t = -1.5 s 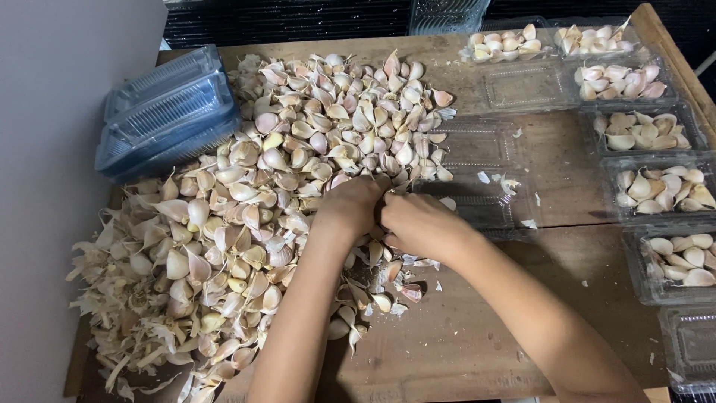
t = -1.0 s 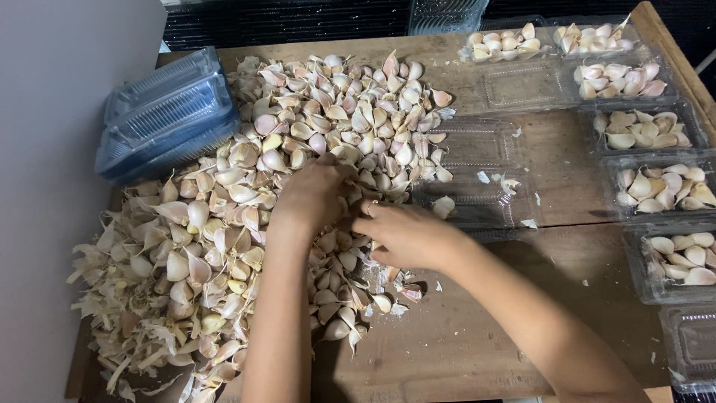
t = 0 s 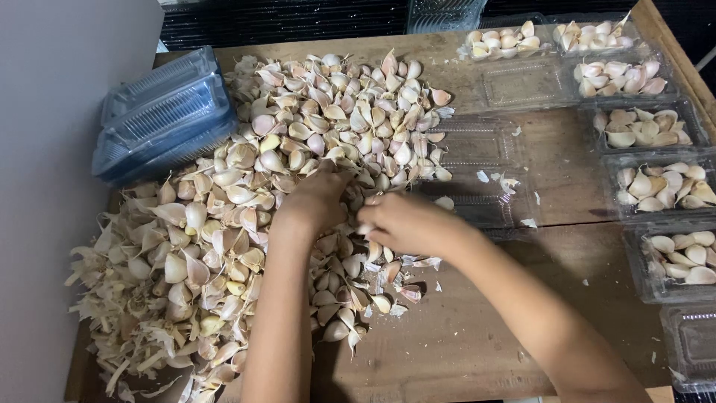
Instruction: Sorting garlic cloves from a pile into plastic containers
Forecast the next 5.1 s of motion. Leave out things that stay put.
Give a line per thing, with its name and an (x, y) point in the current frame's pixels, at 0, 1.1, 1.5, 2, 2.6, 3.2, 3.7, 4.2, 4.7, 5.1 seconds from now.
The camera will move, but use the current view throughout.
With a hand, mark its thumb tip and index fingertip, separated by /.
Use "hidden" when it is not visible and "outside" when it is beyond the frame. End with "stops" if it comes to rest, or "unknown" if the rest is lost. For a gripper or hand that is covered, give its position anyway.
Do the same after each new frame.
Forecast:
small pale garlic clove: (365, 228) (448, 196) (442, 196) (429, 200) (429, 200) hidden hidden hidden hidden hidden
small ivory garlic clove: hidden hidden hidden hidden hidden (407, 186) (392, 177) (431, 202) hidden hidden
left hand: (339, 222)/(349, 195) (353, 198)/(355, 194) (356, 190)/(355, 189) (370, 184)/(368, 179) (389, 206)/(394, 191) (408, 207)/(403, 203) (397, 197)/(392, 191) (432, 220)/(430, 204) (422, 212)/(422, 181) (406, 205)/(416, 176)
right hand: (373, 242)/(367, 234) (450, 211)/(437, 203) (449, 207)/(436, 197) (444, 193)/(435, 182) (435, 212)/(430, 199) (428, 189)/(418, 183) (415, 209)/(412, 214) (456, 200)/(452, 202) (450, 220)/(445, 206) (448, 211)/(444, 200)

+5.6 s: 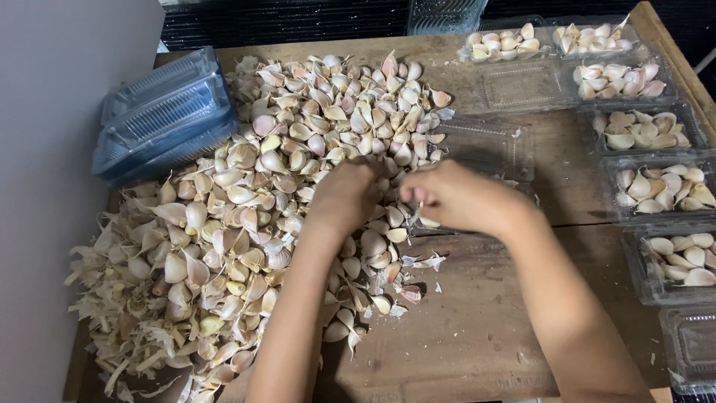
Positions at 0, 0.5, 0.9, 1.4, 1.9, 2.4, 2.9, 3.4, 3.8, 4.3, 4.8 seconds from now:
clear plastic clamshell container: (473, 178) (473, 178) (473, 178) (473, 178) (473, 178) (473, 178) (486, 181) stops
large pink garlic clove: hidden hidden hidden hidden hidden hidden (447, 190) (457, 195) (475, 203) (467, 214) (470, 216)
left hand: (371, 210)/(371, 195) (348, 212)/(373, 183) (339, 209)/(359, 173) (332, 208)/(363, 175) (343, 207)/(364, 178) (343, 211)/(372, 187) (445, 211)/(448, 170) (446, 218)/(445, 186) (445, 221)/(459, 202) (437, 221)/(442, 191) (439, 222)/(442, 190)
right hand: (422, 218)/(404, 201) (394, 235)/(387, 228) (386, 235)/(376, 216) (387, 238)/(368, 221) (388, 227)/(370, 225) (375, 237)/(364, 219) (446, 200)/(428, 154) (479, 195)/(463, 190) (504, 191)/(481, 197) (485, 204)/(477, 205) (468, 209)/(472, 200)

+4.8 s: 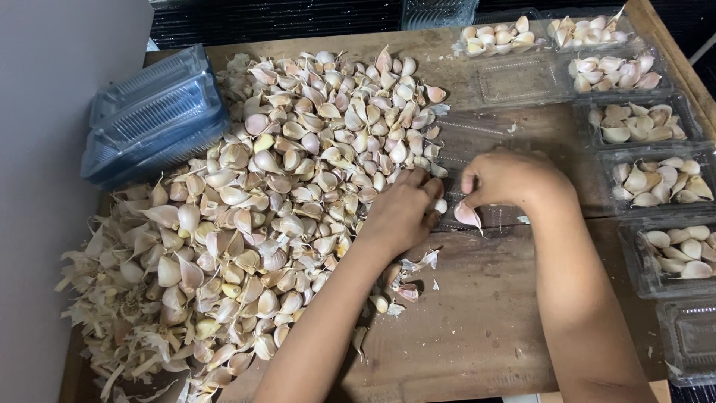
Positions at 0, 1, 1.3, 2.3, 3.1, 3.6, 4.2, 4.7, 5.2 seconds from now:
clear plastic clamshell container: (481, 176) (464, 172) stops
large pink garlic clove: (467, 214) (483, 211) stops
left hand: (436, 220)/(438, 187) (407, 198)/(413, 177) (366, 236)/(377, 201) (363, 206)/(367, 194) (340, 202)/(358, 192) (341, 194)/(347, 195) (332, 210)/(334, 202) (322, 203)/(338, 202) (329, 205)/(337, 206)
right hand: (464, 207)/(468, 198) (440, 203)/(444, 195) (402, 256)/(381, 229) (385, 259)/(360, 249) (377, 230)/(370, 233) (374, 225)/(367, 229) (364, 242)/(364, 245) (380, 238)/(358, 236) (360, 254)/(357, 250)

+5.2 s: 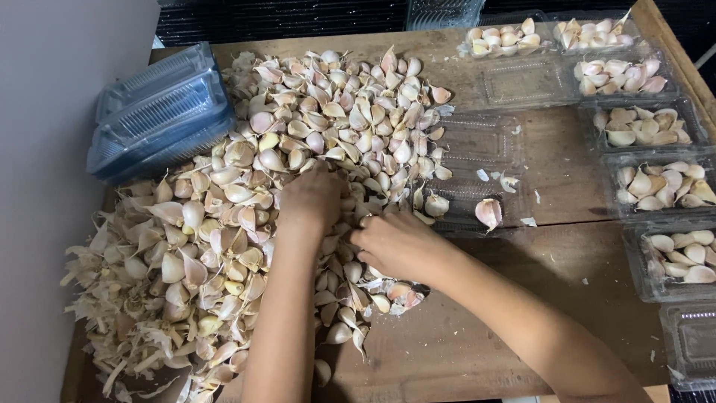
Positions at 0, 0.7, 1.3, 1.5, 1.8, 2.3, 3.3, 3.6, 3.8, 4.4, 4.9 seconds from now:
left hand: (333, 204)/(341, 206) (339, 204)/(344, 193) (343, 212)/(349, 202) (344, 211)/(355, 199) (351, 213)/(353, 200) (426, 223)/(434, 198) (362, 224)/(370, 205) (357, 207)/(370, 198) (364, 204)/(373, 196) (355, 211)/(369, 200) (335, 208)/(339, 208)
right hand: (364, 254)/(362, 250) (400, 205)/(380, 199) (376, 221)/(369, 209) (379, 237)/(379, 226) (380, 216)/(379, 216) (472, 196)/(463, 189) (408, 229)/(391, 218) (398, 246)/(385, 239) (389, 228)/(385, 206) (396, 224)/(393, 222) (394, 207)/(387, 195)

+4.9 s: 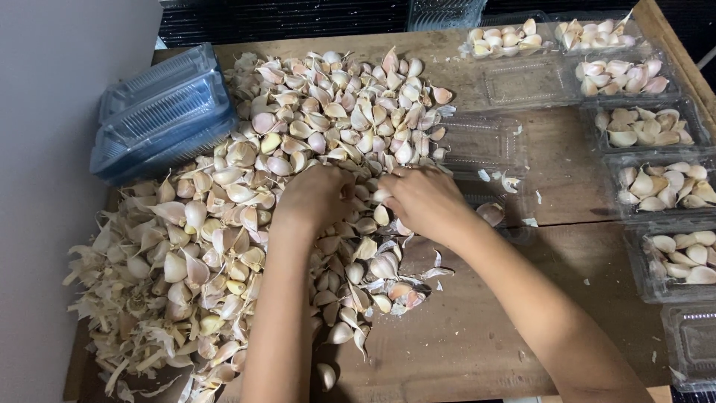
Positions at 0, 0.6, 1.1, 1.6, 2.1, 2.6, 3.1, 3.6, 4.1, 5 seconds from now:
pinkish white garlic clove: hidden hidden hidden (454, 187) (462, 189) (468, 195) hidden hidden hidden hidden
left hand: (337, 208)/(340, 208) (338, 212)/(347, 199) (359, 203)/(363, 197) (418, 224)/(416, 204) (405, 229)/(400, 211) (427, 231)/(428, 221) (416, 226)/(422, 219) (386, 220)/(392, 209) (362, 250)/(365, 232) (365, 268)/(370, 237)
right hand: (395, 208)/(388, 196) (380, 238)/(378, 234) (374, 235)/(375, 232) (458, 199)/(449, 187) (466, 199)/(457, 191) (471, 212)/(464, 208) (473, 211)/(478, 214) (443, 208)/(451, 224) (413, 265)/(399, 252) (406, 268)/(407, 263)

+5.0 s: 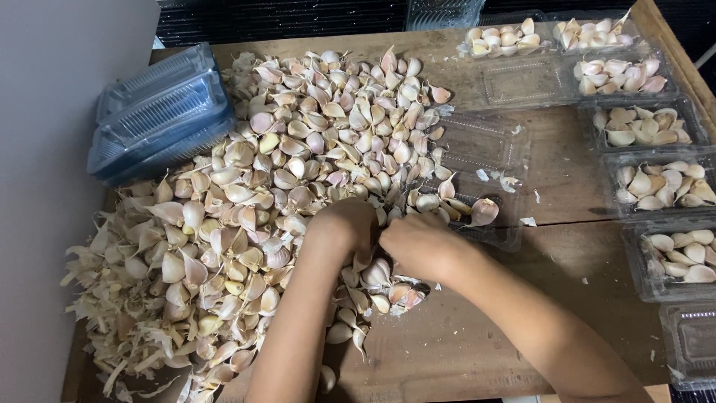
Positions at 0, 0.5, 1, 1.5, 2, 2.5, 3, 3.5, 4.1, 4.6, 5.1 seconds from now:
cream garlic clove with loose skin: hidden (382, 200) (393, 200) (388, 192) (387, 190) (380, 184) (377, 185) (431, 200) hidden hidden hidden
left hand: (363, 268)/(368, 237) (379, 203)/(390, 193) (397, 211)/(403, 189) (393, 189)/(397, 169) (383, 199)/(391, 173) (376, 192)/(380, 155) (379, 192)/(380, 162) (426, 217)/(441, 191) (436, 217)/(450, 195) (406, 213)/(415, 202) (396, 218)/(404, 202)
right hand: (405, 267)/(405, 262) (419, 205)/(411, 209) (425, 200)/(416, 206) (418, 189)/(406, 178) (409, 193)/(396, 181) (409, 194)/(397, 180) (417, 206)/(400, 187) (470, 193)/(459, 183) (462, 211)/(462, 215) (485, 212)/(483, 204) (474, 210)/(470, 204)

